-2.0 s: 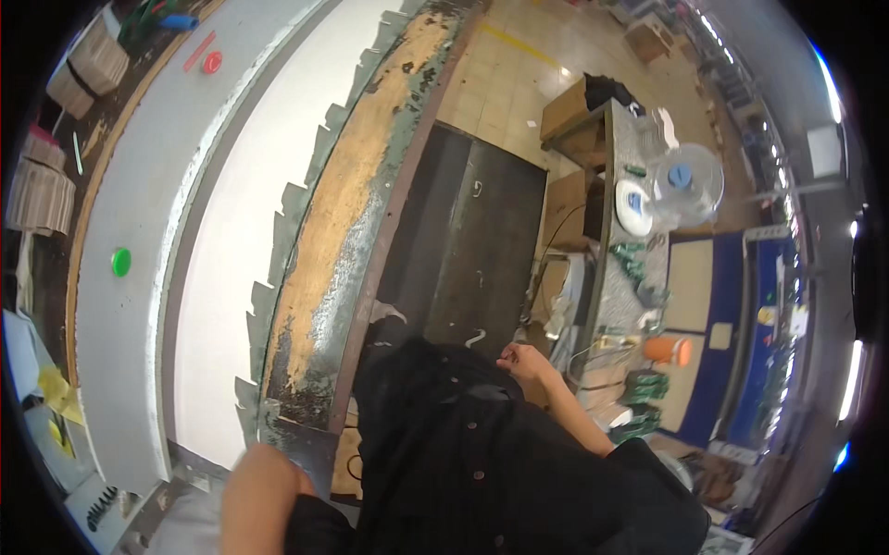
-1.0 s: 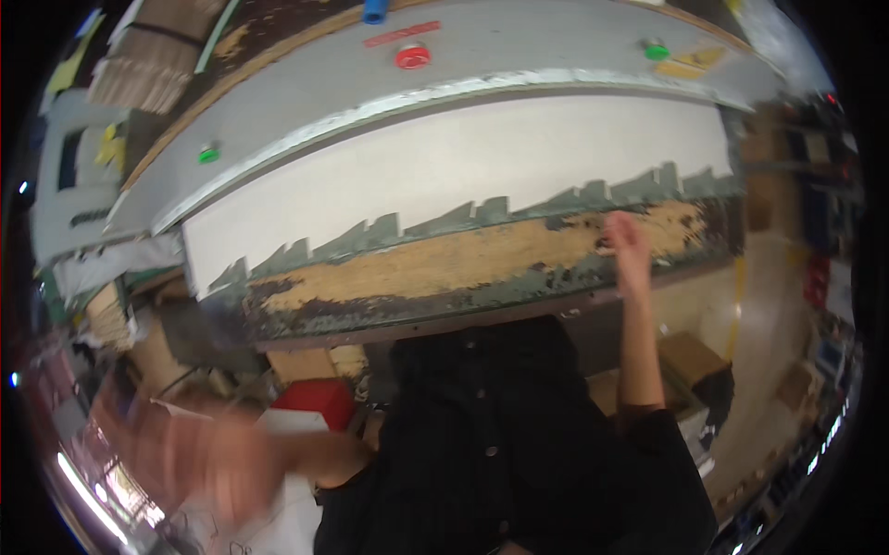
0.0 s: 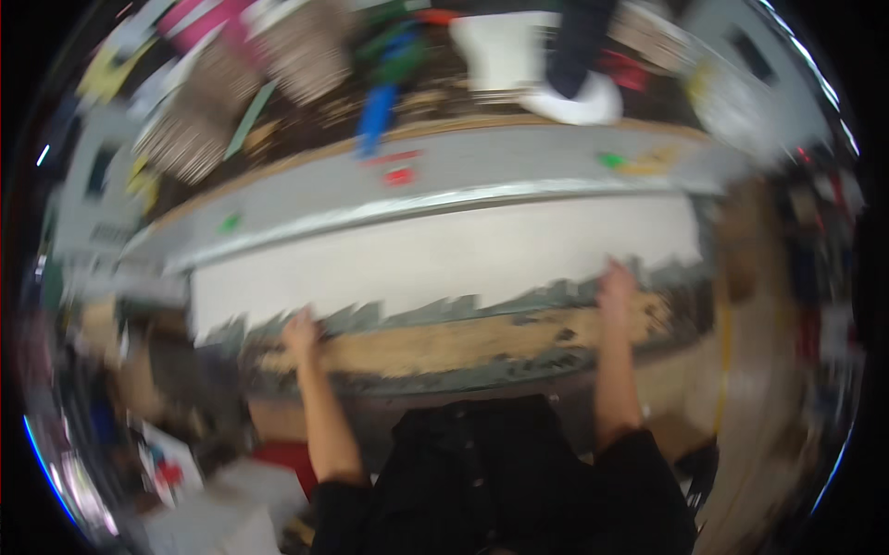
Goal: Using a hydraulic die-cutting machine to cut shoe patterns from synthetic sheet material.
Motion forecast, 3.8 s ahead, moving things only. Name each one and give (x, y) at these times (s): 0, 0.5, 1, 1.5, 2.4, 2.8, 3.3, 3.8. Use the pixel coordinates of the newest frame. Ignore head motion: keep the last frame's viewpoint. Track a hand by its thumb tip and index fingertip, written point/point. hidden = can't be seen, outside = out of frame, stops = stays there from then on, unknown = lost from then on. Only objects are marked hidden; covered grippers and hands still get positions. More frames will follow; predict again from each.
large white synthetic sheet: (451, 261) (457, 257) (462, 258) (414, 260) (385, 275) (392, 274) (370, 271) (406, 269)
left hand: (296, 314)/(303, 328) (289, 310)/(297, 326) (305, 313)/(312, 327) (319, 308)/(315, 316) (186, 324)/(193, 330) (215, 338)/(214, 350) (209, 335)/(211, 345) (210, 330)/(207, 333)
right hand: (588, 262)/(590, 258) (589, 250)/(590, 254) (603, 253)/(601, 256) (557, 264)/(552, 269) (469, 289)/(493, 290) (414, 303)/(440, 280) (372, 308)/(393, 275) (359, 328)/(373, 299)

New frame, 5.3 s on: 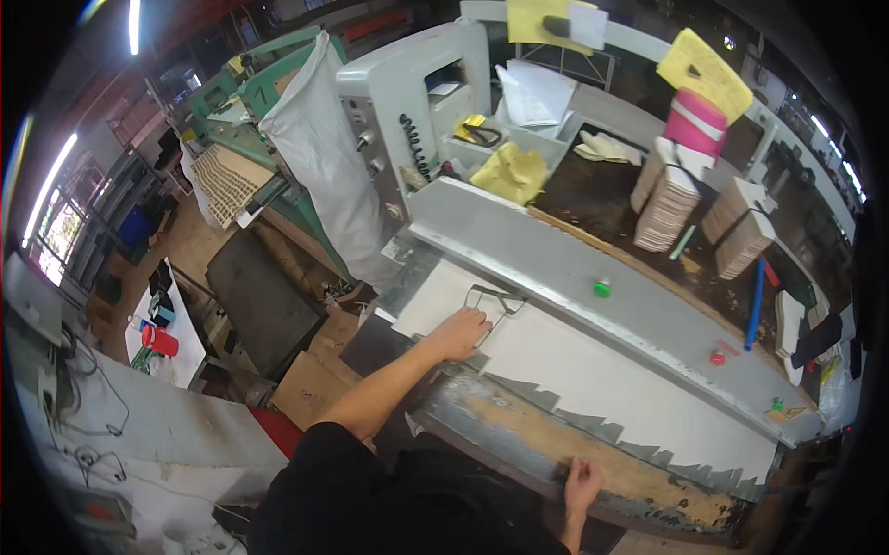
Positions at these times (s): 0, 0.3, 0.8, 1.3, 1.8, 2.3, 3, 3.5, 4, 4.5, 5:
large white synthetic sheet: (622, 388) (622, 388) (622, 388) (622, 388) (602, 381) (588, 370) (577, 363) (562, 348) (529, 291) stops
green metal cutting die: (489, 311) (468, 305) (469, 307) (469, 309) (472, 306) (471, 306) (466, 306) stops
left hand: (484, 357)/(495, 332) (460, 339)/(463, 298) (429, 329)/(420, 295) (432, 330)/(427, 299) (435, 323)/(439, 311) (446, 304)/(445, 280) (455, 290)/(450, 278) (453, 292)/(451, 276) (442, 306)/(443, 266) (433, 333)/(447, 299) (429, 335)/(445, 303)
right hand: (576, 460)/(575, 465) (471, 381)/(488, 366) (447, 338)/(472, 311) (447, 338)/(473, 313) (451, 339)/(475, 313) (451, 338)/(475, 312) (444, 337)/(469, 311) (445, 336)/(469, 311) (446, 338)/(471, 314) stops

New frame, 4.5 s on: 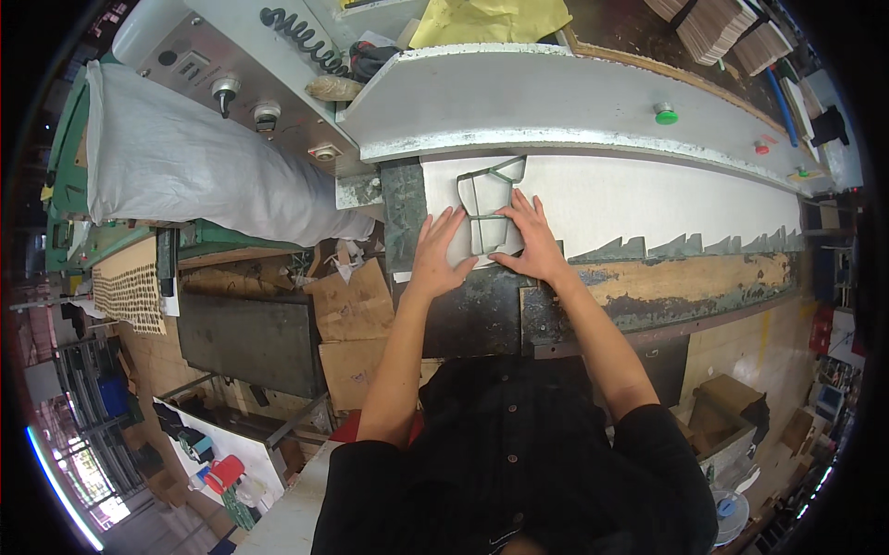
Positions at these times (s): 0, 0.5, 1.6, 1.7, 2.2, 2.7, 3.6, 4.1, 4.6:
green metal cutting die: (490, 205) (488, 207) (479, 168) (479, 168) hidden hidden (544, 202) (547, 199) (540, 205)
worn sliding press table with cutting mat: (636, 280) (636, 280) (626, 228) (631, 220) (639, 203) (639, 203) (640, 276) stops
left hand: (474, 258)/(464, 210) (471, 263)/(464, 216) (546, 304)/(550, 277) (553, 291)/(557, 267) (553, 271)/(550, 250) (552, 265)/(547, 247) (522, 252)/(516, 249) (531, 269)/(524, 237) (505, 260)/(500, 248)
right hand: (493, 255)/(498, 211) (494, 258)/(498, 215) (592, 153)/(599, 168) (626, 112)/(629, 132) (563, 277)/(576, 251) (567, 266)/(578, 246) (587, 233)/(586, 225) (553, 239)/(563, 211) (557, 242)/(569, 235)

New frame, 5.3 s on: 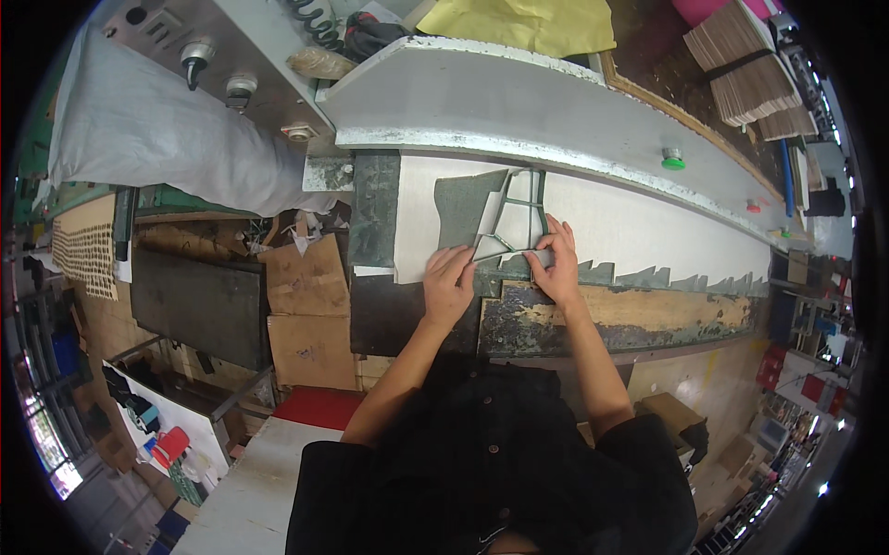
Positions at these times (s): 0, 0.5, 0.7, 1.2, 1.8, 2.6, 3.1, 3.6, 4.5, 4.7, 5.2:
green metal cutting die: (517, 215) (518, 187) (518, 187) (518, 187) (518, 187) (554, 322) (536, 324) (585, 229) (558, 222) (558, 223) (564, 199)
worn sliding press table with cutting mat: (604, 305) (601, 262) (604, 243) (612, 236) (586, 254) (604, 311) (604, 311) (604, 311) (604, 311) (604, 311) (605, 268)
small stack of white cut shoe pieces: hidden hidden hidden hidden hidden (541, 329) (588, 368) (569, 276) (562, 249) stops
left hand: (473, 262)/(471, 249) (521, 312)/(523, 288) (528, 302)/(528, 280) (525, 288)/(524, 267) (518, 298)/(513, 276) (542, 334)/(535, 299) (508, 284)/(499, 294) (463, 212)/(446, 182) (545, 287)/(534, 244) (547, 286)/(536, 242) (535, 302)/(534, 275)
right hand: (529, 252)/(542, 246) (627, 158)/(624, 184) (622, 165)/(619, 171) (528, 299)/(542, 271) (534, 316)/(545, 302) (584, 299)/(571, 300) (539, 305)/(526, 307) (600, 214)/(602, 208) (548, 270)/(565, 231) (548, 270)/(566, 230) (604, 179)/(610, 195)

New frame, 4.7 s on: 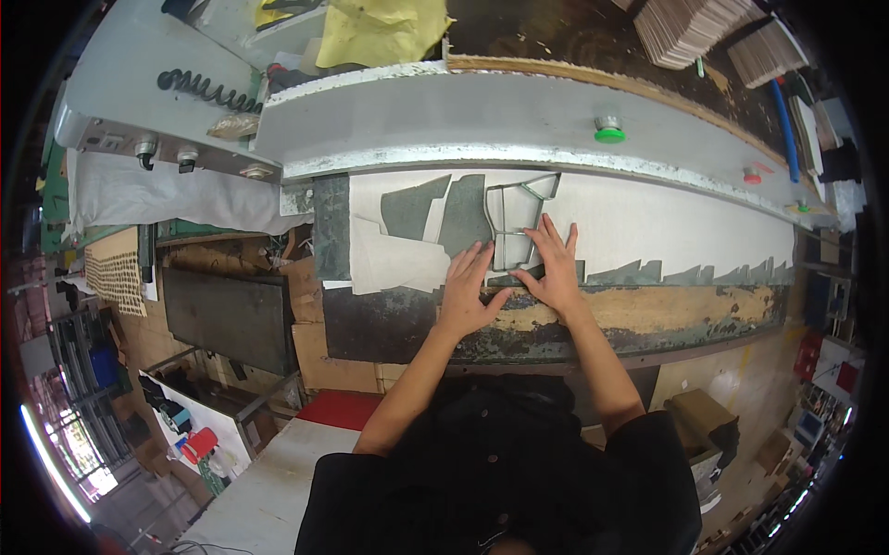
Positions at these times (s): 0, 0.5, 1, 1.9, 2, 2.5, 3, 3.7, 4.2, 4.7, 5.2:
green metal cutting die: (517, 222) (515, 196) (515, 196) (515, 196) (513, 200) (543, 275) (575, 217) (567, 230) (567, 226) (565, 202) (565, 202)
worn sliding press table with cutting mat: (586, 307) (575, 267) (587, 252) (593, 369) (593, 369) (593, 369) (593, 369) (593, 369) (593, 369) (596, 306) (600, 246)
white cut shoe piece: hidden hidden hidden hidden hidden (526, 268) (423, 260) (430, 276) stops
left hand: (508, 289)/(491, 244) (493, 306)/(490, 279) (493, 311)/(488, 280) (504, 280)/(479, 231) (507, 279)/(484, 222) (529, 300)/(515, 258) (492, 264)/(468, 226) (526, 274)/(522, 260) (527, 274)/(523, 262) (511, 288)/(507, 269) (501, 314)/(492, 281)
right hand: (513, 272)/(527, 228) (544, 170)/(561, 186) (522, 307)/(536, 288) (523, 233)/(542, 222) (501, 209)/(532, 183) (523, 300)/(527, 266) (605, 243)/(584, 226) (575, 258)/(586, 253) (577, 260)/(586, 254) (575, 230)/(590, 229) (539, 227)/(549, 219)

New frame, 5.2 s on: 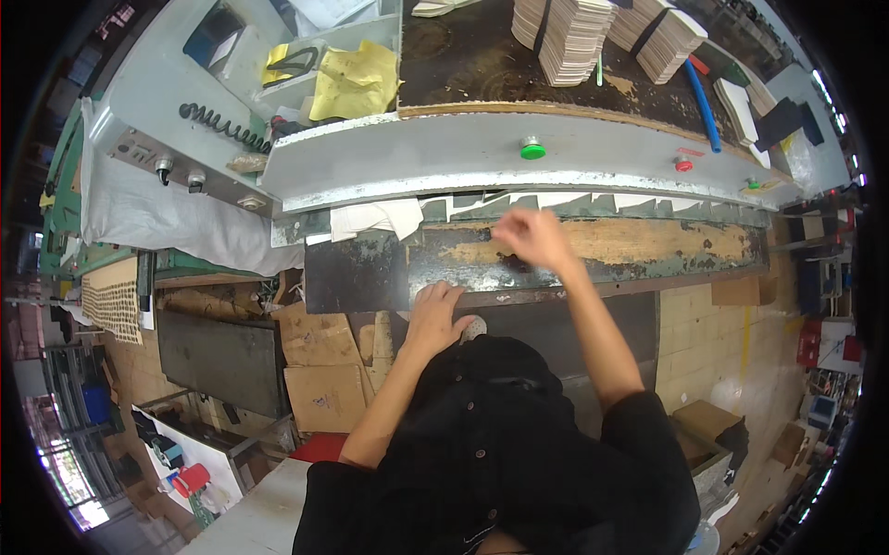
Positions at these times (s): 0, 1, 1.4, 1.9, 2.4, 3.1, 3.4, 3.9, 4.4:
green metal cutting die: (516, 211) (516, 211) (517, 227) (579, 304) (586, 306) (567, 230) (565, 233) (564, 232) (568, 199)
worn sliding press table with cutting mat: (549, 241) (551, 271) (560, 323) (560, 323) (560, 323) (560, 323) (560, 323) (560, 323) (561, 269)
white cut shoe piece: hidden hidden hidden (566, 305) (450, 280) stops
left hand: (472, 320)/(462, 290) (474, 327)/(468, 309) (491, 312)/(480, 267) (502, 327)/(493, 295) (429, 255)/(418, 246) (565, 298)/(546, 251) (563, 296)/(544, 256) (561, 295)/(545, 255) (520, 157)/(507, 168)
right hand: (494, 233)/(503, 227) (506, 301)/(511, 285) (512, 268)/(506, 241) (616, 289)/(601, 273) (620, 279)/(603, 265) (560, 276)/(569, 239) unknown

